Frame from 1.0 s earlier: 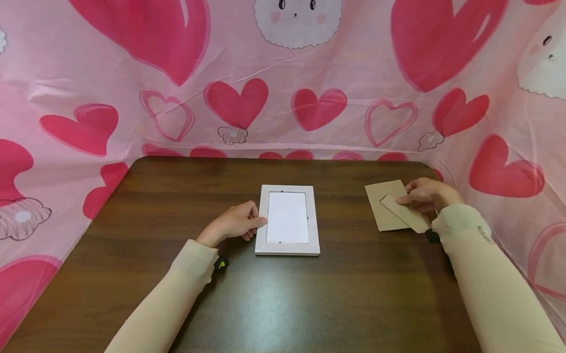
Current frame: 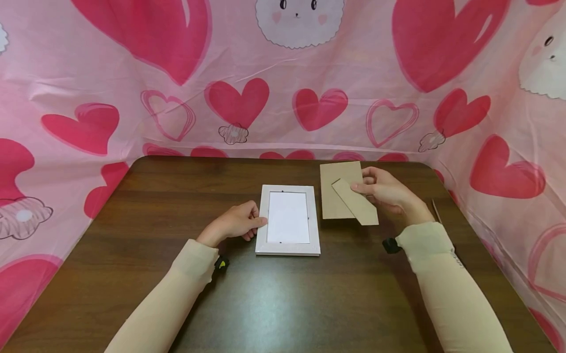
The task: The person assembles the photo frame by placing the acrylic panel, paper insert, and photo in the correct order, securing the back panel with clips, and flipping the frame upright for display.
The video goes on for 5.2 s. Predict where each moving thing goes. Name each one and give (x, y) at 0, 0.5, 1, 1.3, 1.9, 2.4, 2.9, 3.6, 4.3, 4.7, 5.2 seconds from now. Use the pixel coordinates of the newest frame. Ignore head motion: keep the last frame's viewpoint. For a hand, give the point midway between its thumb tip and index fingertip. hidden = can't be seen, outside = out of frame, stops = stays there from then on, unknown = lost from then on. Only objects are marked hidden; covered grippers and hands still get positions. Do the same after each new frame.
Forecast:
brown cardboard back panel with stand: (343, 191) (308, 199) (297, 207) (293, 211) (291, 213) stops
right hand: (355, 183) (320, 190) (308, 197) (305, 199) (301, 202) stops

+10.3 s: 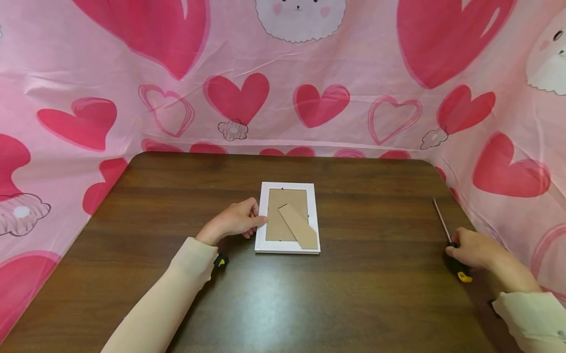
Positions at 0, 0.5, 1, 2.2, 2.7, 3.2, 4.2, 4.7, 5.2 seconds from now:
screwdriver with black and yellow handle: (451, 242) (435, 225) (381, 202) (326, 196) (324, 196) (322, 195) stops
right hand: (456, 249) (435, 229) (381, 205) (334, 202) (332, 200) (332, 200) (328, 198) (329, 202) (324, 198)

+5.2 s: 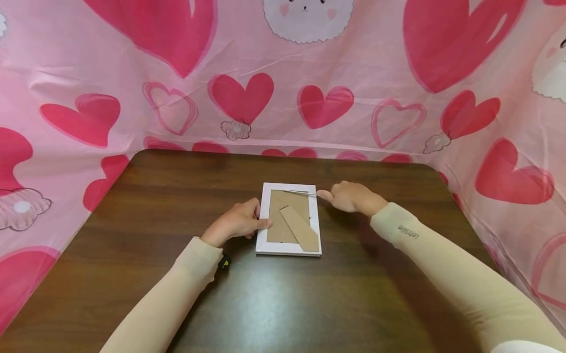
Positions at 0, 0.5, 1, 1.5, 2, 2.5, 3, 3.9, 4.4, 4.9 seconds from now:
screwdriver with black and yellow handle: (322, 196) (322, 196) (322, 198) (321, 197) (325, 198) (325, 211) (311, 207) stops
right hand: (326, 200) (329, 201) (330, 204) (331, 203) (332, 203) (333, 218) (318, 212) stops

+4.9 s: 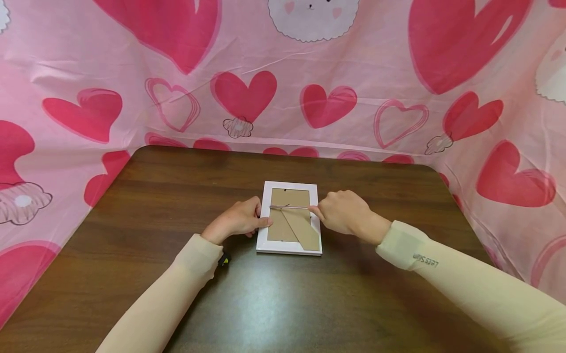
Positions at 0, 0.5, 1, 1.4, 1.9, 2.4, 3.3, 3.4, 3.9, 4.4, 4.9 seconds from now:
screwdriver with black and yellow handle: (314, 209) (315, 210) (315, 213) (315, 217) (330, 209) (336, 217) (336, 236) (335, 236) (333, 239) stops
right hand: (321, 216) (322, 217) (323, 221) (322, 225) (336, 218) (346, 228) (345, 243) (345, 245) (342, 248) stops

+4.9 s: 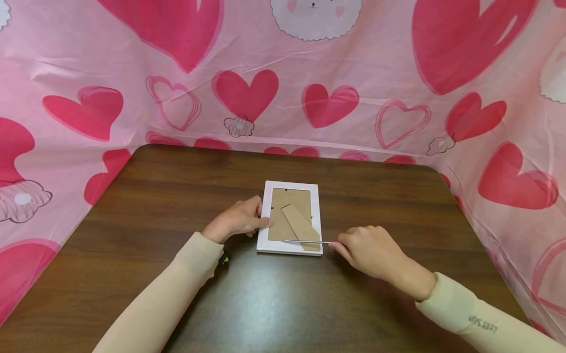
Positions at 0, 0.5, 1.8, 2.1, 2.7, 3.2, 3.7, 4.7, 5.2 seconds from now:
screwdriver with black and yellow handle: (333, 243) (332, 245) (328, 244) (327, 244) (326, 244) (325, 245) (324, 243) (358, 220) (356, 223)
right hand: (340, 251) (341, 255) (339, 255) (338, 255) (336, 255) (330, 251) (329, 252) (369, 231) (369, 232)

